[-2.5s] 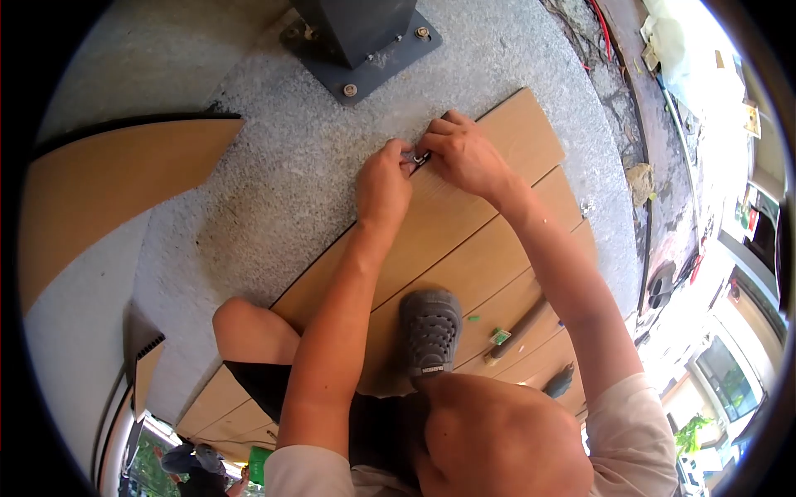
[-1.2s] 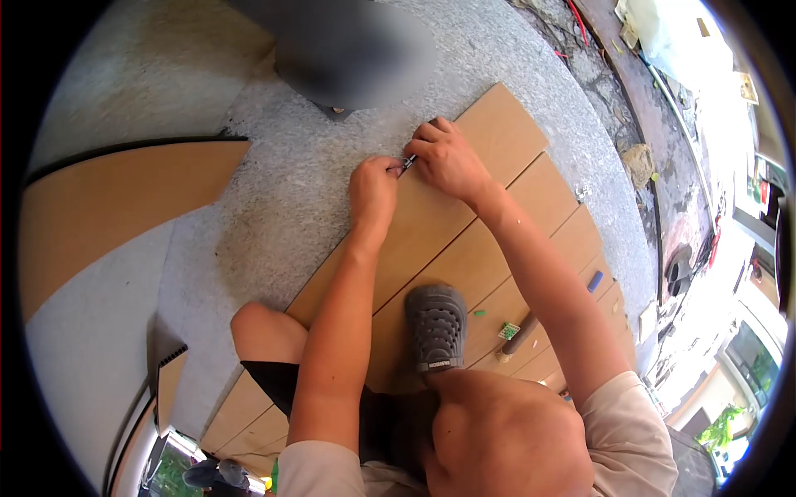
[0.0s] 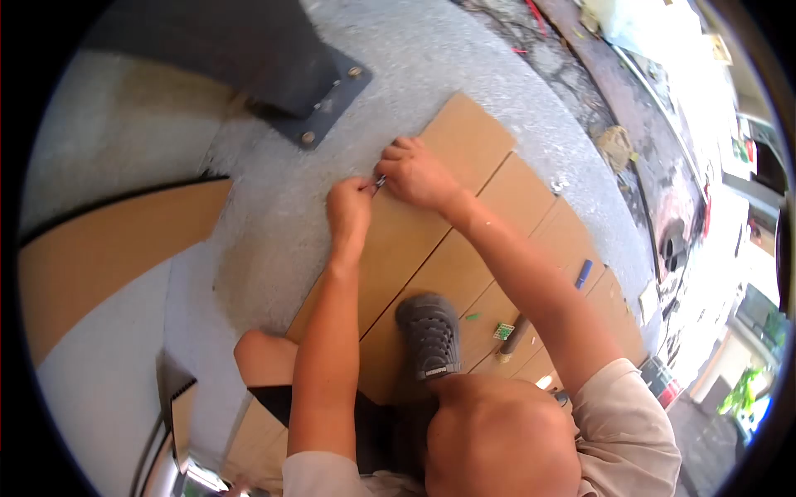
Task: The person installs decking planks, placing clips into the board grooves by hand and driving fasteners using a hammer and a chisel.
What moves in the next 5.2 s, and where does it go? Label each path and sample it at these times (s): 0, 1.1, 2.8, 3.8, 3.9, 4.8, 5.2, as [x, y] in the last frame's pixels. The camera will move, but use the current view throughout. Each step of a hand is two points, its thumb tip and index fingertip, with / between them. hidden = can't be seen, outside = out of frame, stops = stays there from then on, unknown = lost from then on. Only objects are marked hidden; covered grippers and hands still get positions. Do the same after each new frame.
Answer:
left hand: [369, 187]/[369, 185] [238, 421]/[238, 417] [346, 476]/[345, 478] stops
right hand: [386, 181]/[386, 179] [400, 171]/[383, 164] [172, 377]/[168, 373] outside outside [313, 487]/[313, 485] [309, 495]/[308, 493]

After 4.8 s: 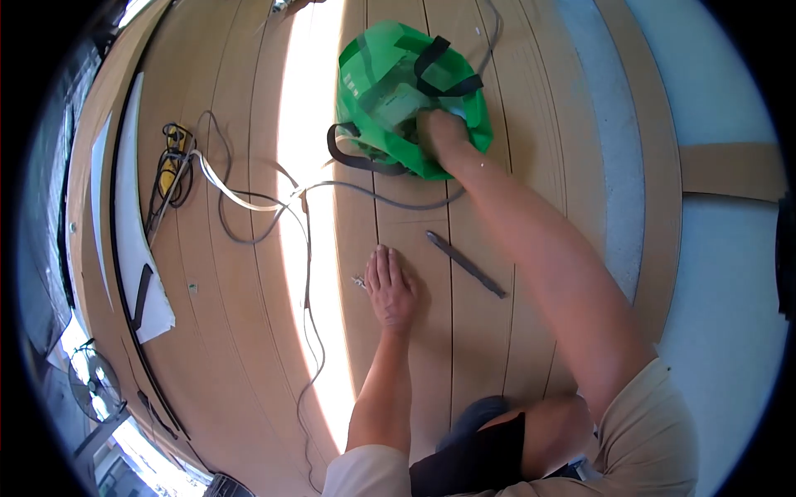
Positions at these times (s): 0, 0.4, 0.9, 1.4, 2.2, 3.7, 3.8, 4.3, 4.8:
small nail: hidden hidden [645, 395] outside [526, 496] [534, 484] stops
right hand: [423, 133]/[425, 133] [444, 129]/[443, 127] [643, 402]/[644, 396] outside outside/[524, 495] outside outside outside outside

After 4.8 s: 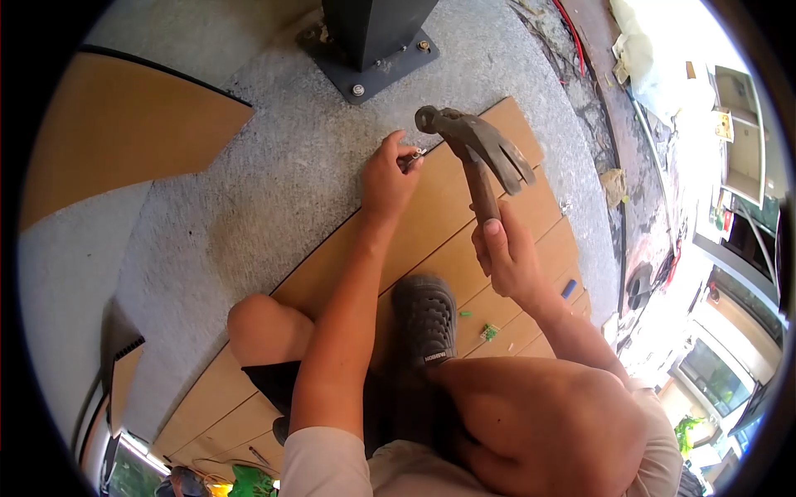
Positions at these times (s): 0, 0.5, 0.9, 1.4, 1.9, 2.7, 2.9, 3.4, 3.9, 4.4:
claw hammer: [478, 176] [452, 183] [456, 185] [459, 189] [474, 178] [463, 184] [462, 188] [497, 231] [447, 248] [323, 268]
left hand: [415, 159]/[405, 135] [393, 166]/[392, 146] [396, 166]/[396, 150] [391, 166]/[391, 150] [393, 168]/[392, 152] [397, 169]/[397, 154] [397, 168]/[397, 152] [396, 167]/[400, 155] [298, 271]/[291, 260] [325, 470]/[324, 468]
right hand: [483, 219]/[474, 219] [476, 214]/[472, 211] [473, 215]/[471, 211] [474, 219]/[472, 218] [477, 210]/[470, 209] [469, 214]/[468, 213] [470, 214]/[469, 214] [481, 254]/[477, 251] [460, 260]/[457, 240] [377, 267]/[358, 253]

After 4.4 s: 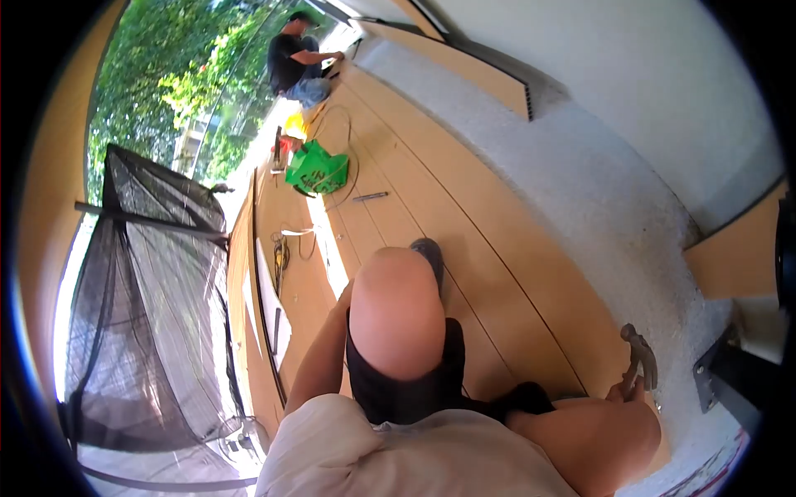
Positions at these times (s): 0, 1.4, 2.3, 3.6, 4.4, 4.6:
claw hammer: [636, 363] [425, 138] [462, 123] [441, 100] [454, 103] [452, 105]
small metal decking clip: hidden [346, 198] [406, 113] [427, 113] stops
left hand: [380, 284]/[377, 281] [348, 198]/[345, 199] [404, 109]/[404, 111] [396, 118]/[399, 113] [391, 128]/[395, 119] [391, 129]/[395, 119]
right hand: [617, 392]/[626, 379] [419, 157]/[425, 154] [455, 125]/[462, 129] [439, 105]/[446, 103] [447, 106]/[455, 109] [449, 106]/[455, 104]

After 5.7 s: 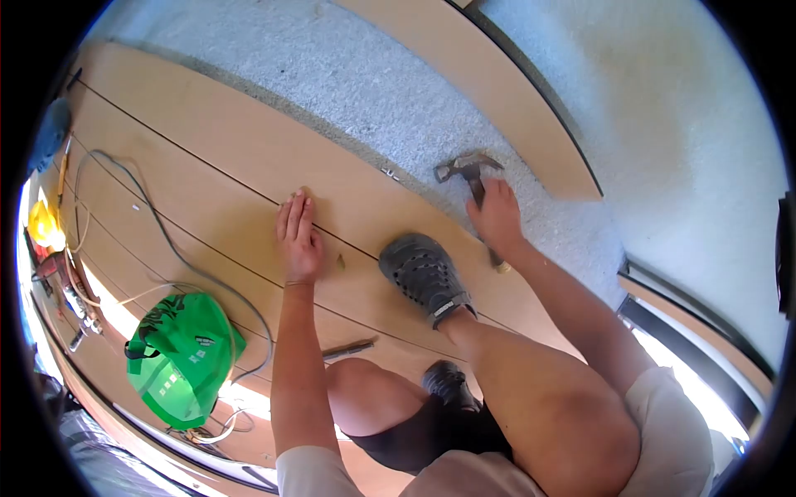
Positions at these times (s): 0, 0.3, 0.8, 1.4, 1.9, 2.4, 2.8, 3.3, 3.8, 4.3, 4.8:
claw hammer: [478, 189] [483, 191] [470, 182] [398, 137] [444, 143] [446, 151] [447, 154] [448, 154] [445, 156] [449, 152] [439, 188]
green tote bag: [183, 358] [183, 358] [183, 358] [183, 358] [183, 358] [183, 358] [204, 357] [211, 343] [190, 369] stops
left hand: [304, 229]/[309, 199] [305, 229]/[309, 197] [307, 230]/[309, 198] [305, 229]/[308, 199] [306, 230]/[308, 204] [183, 395]/[164, 395] [236, 345]/[227, 346] [220, 339]/[217, 333] [209, 343]/[202, 335] [212, 360]/[204, 355] [281, 443]/[270, 450]
right hand: [471, 192]/[484, 178] [489, 218]/[495, 198] [484, 203]/[481, 182] [415, 166]/[414, 142] [454, 170]/[461, 150] [458, 178]/[470, 160] [458, 178]/[470, 161] [458, 180]/[469, 162] [456, 177]/[464, 158] [459, 172]/[463, 155] [498, 180]/[491, 170]

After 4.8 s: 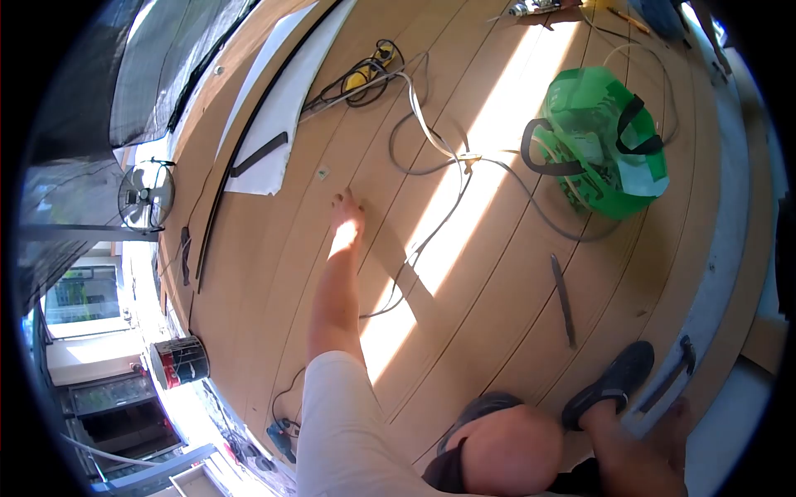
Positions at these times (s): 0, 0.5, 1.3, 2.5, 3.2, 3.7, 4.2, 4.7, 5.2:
small plastic grid of fasteners: [322, 173] [323, 174] [464, 307] [539, 320] [544, 348] [496, 352] stops
left hand: [363, 205]/[349, 186] [351, 205]/[324, 171] [464, 322]/[466, 309] [531, 336]/[528, 326] [534, 352]/[535, 354] [484, 360]/[481, 350] [387, 495]/[378, 495] [380, 447]/[371, 445] [384, 363]/[382, 352]
right hand: [674, 406]/[676, 401] [540, 429]/[534, 427] [575, 488]/[572, 483] [547, 335]/[544, 324] [550, 354]/[550, 346] [557, 346]/[556, 345] [609, 310]/[607, 306] [652, 323]/[650, 313] [697, 325]/[697, 322]

